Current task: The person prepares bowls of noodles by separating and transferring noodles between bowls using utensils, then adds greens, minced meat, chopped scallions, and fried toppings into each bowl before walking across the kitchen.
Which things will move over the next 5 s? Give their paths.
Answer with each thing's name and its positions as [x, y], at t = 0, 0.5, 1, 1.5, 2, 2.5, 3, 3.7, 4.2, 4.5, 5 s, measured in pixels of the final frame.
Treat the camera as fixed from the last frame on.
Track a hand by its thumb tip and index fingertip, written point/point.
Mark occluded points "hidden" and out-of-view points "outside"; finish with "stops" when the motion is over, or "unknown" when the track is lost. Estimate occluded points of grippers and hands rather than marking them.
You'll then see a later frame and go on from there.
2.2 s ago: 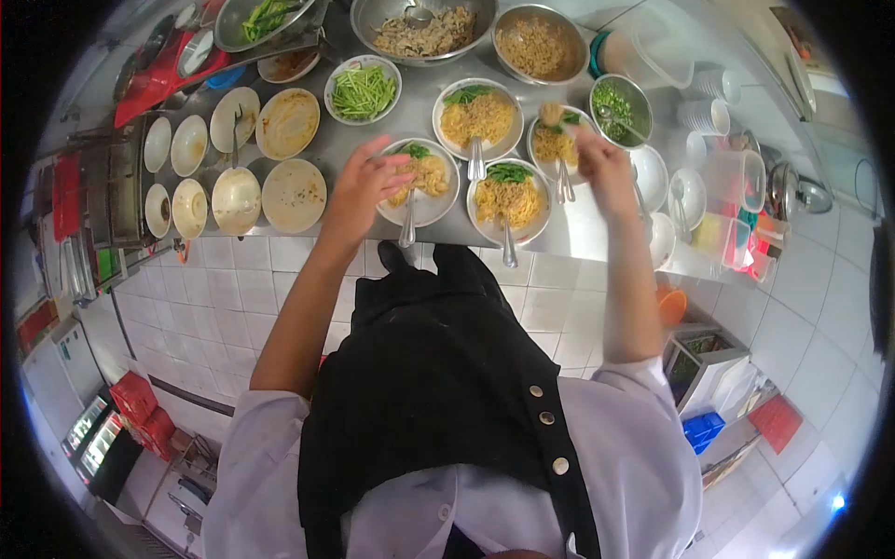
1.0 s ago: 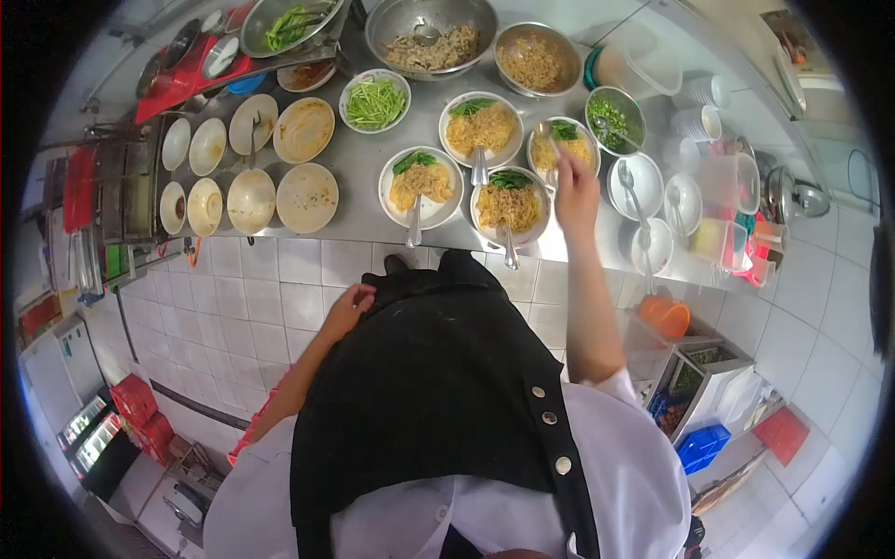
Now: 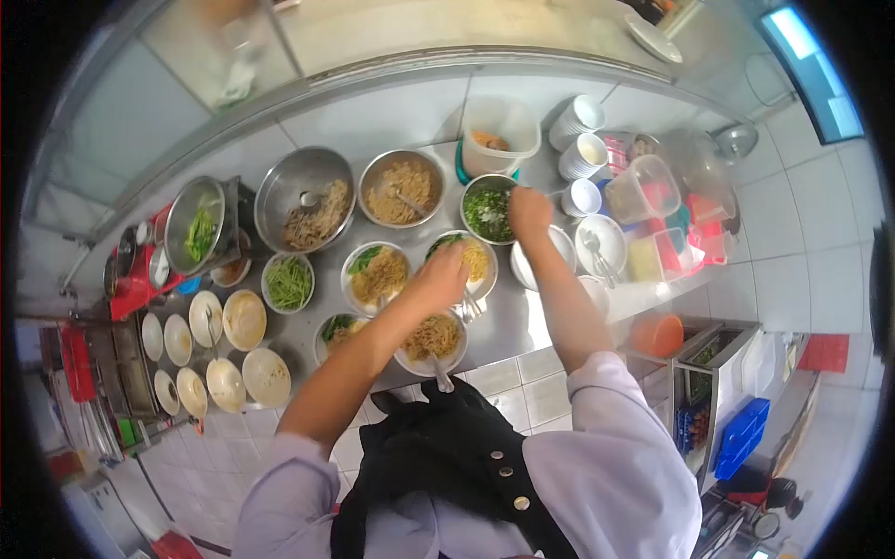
steel bowl of chopped scallions: [491, 208] [495, 205] [483, 225] [300, 394] [283, 424] [307, 409] [322, 366] [347, 354] [388, 351] [375, 342] [380, 337]
metal spoon for scallions: [496, 214] [498, 208] [480, 249] [351, 350] [348, 342] [337, 411] [372, 310] [368, 343] [389, 352] [458, 282] [444, 286]
left hand: [462, 267]/[457, 252] [466, 197]/[461, 187] [458, 238]/[448, 210] [288, 413]/[265, 391] [277, 443]/[257, 428] [302, 428]/[279, 410] [314, 390]/[291, 373] [335, 378]/[313, 358] [372, 375]/[351, 351] [356, 368]/[334, 345] [361, 361]/[339, 339]
right hand: [512, 201]/[514, 205] [513, 219]/[508, 220] [492, 262]/[490, 258] [368, 373]/[357, 364] [363, 359]/[356, 345] [343, 432]/[335, 422] [386, 331]/[376, 321] [389, 367]/[371, 353] [406, 368]/[391, 359] [475, 314]/[460, 300] [462, 311]/[447, 296]

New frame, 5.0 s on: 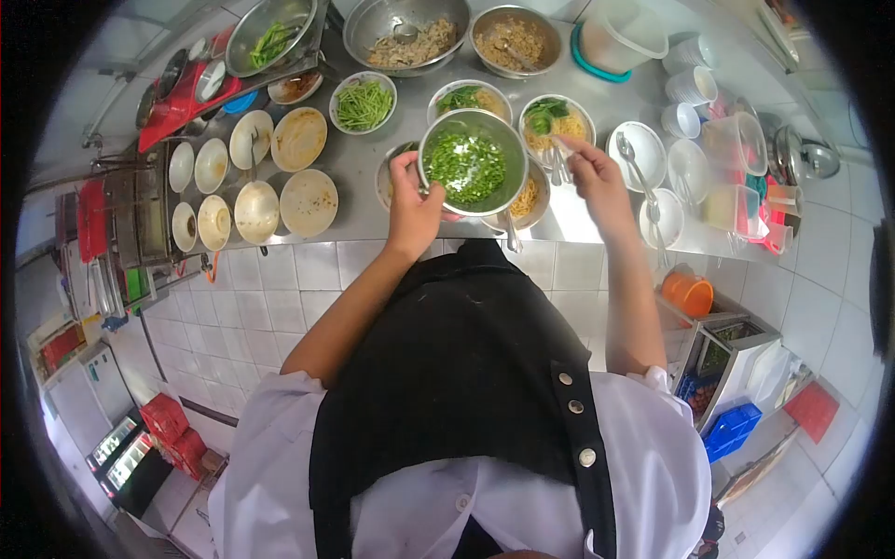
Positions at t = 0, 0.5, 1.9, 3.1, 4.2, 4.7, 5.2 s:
steel bowl of chopped scallions: [473, 162] [480, 192] [393, 183] [614, 91] stops
metal spoon for scallions: [551, 134] [500, 187] [520, 191] [617, 88] stops
clear plastic tub of fried topping: [620, 34] [620, 34] [620, 34] [620, 34] [630, 28] [656, 24] [476, 115]
metal spoon for fried topping: hidden hidden hidden [620, 43] [639, 25] [671, 8] [508, 63]
left hand: [441, 185]/[421, 155] [441, 215]/[426, 177] [364, 207]/[346, 182] [591, 93]/[578, 72] [616, 29]/[603, 24] [631, 18]/[627, 17] [402, 147]/[416, 91]
right hand: [573, 159]/[559, 140] [532, 225]/[512, 201] [544, 229]/[535, 198] [627, 38]/[621, 36] [645, 18]/[639, 23] [686, 14]/[678, 16] [573, 53]/[541, 60]

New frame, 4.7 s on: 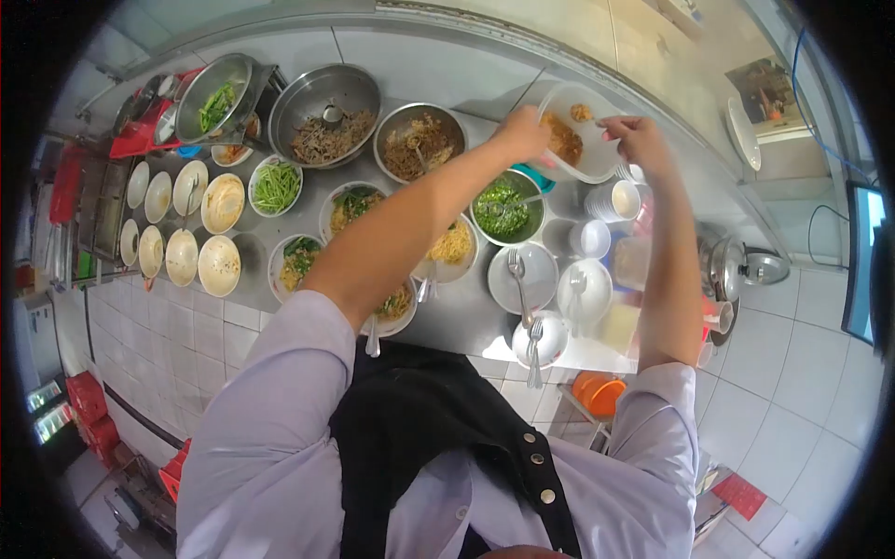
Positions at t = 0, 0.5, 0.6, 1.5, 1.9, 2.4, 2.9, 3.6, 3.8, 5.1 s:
clear plastic tub of fried topping: [579, 133] [278, 272] [215, 328] [254, 379] [278, 386] [279, 375] [290, 369] [298, 387] [302, 395] [298, 419]
metal spoon for fried topping: [590, 117] [270, 254] [222, 290] [249, 323] [254, 343] [261, 370] [346, 219] hidden hidden [284, 440]
left hand: [541, 129]/[542, 126] [206, 310]/[222, 262] [168, 365]/[173, 324] [231, 408]/[230, 387] [247, 417]/[234, 386] [249, 405]/[245, 376] [262, 398]/[261, 372] [268, 411]/[273, 386] [269, 412]/[273, 387] [242, 439]/[242, 397]
right hand: [606, 125]/[598, 126] [305, 255]/[293, 252] [247, 292]/[239, 287] [273, 348]/[263, 334] [274, 401]/[277, 395] [277, 372]/[273, 365] [360, 236]/[355, 218] [291, 411]/[296, 402] [293, 406]/[293, 400] [316, 459]/[308, 449]

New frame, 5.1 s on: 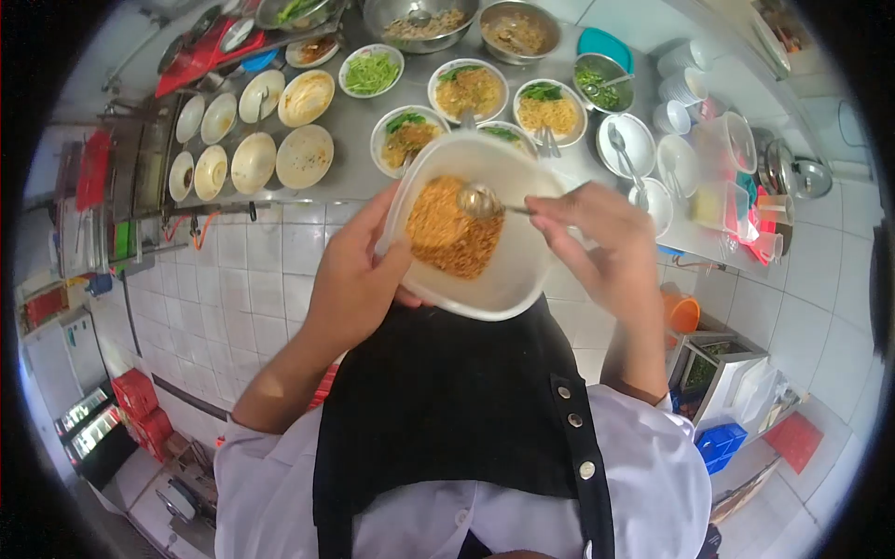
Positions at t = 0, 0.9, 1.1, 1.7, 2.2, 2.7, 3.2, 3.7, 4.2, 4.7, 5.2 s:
clear plastic tub of fried topping: [475, 224] [615, 27] hidden hidden hidden hidden hidden hidden hidden hidden hidden
left hand: [405, 241]/[407, 186] [595, 29]/[591, 24] [625, 21]/[638, 19] [543, 493]/[542, 488] [513, 475]/[518, 467] outside [459, 545]/[457, 541] [407, 509]/[403, 504] [469, 489]/[464, 485] [516, 442]/[510, 440] [709, 438]/[708, 430]
right hand: [543, 225]/[538, 203] [620, 360]/[627, 355] [512, 411]/[516, 410] [392, 406]/[389, 402] [432, 541]/[431, 535] outside outside outside [492, 545]/[492, 544] [554, 517]/[551, 515] [566, 495]/[561, 493]

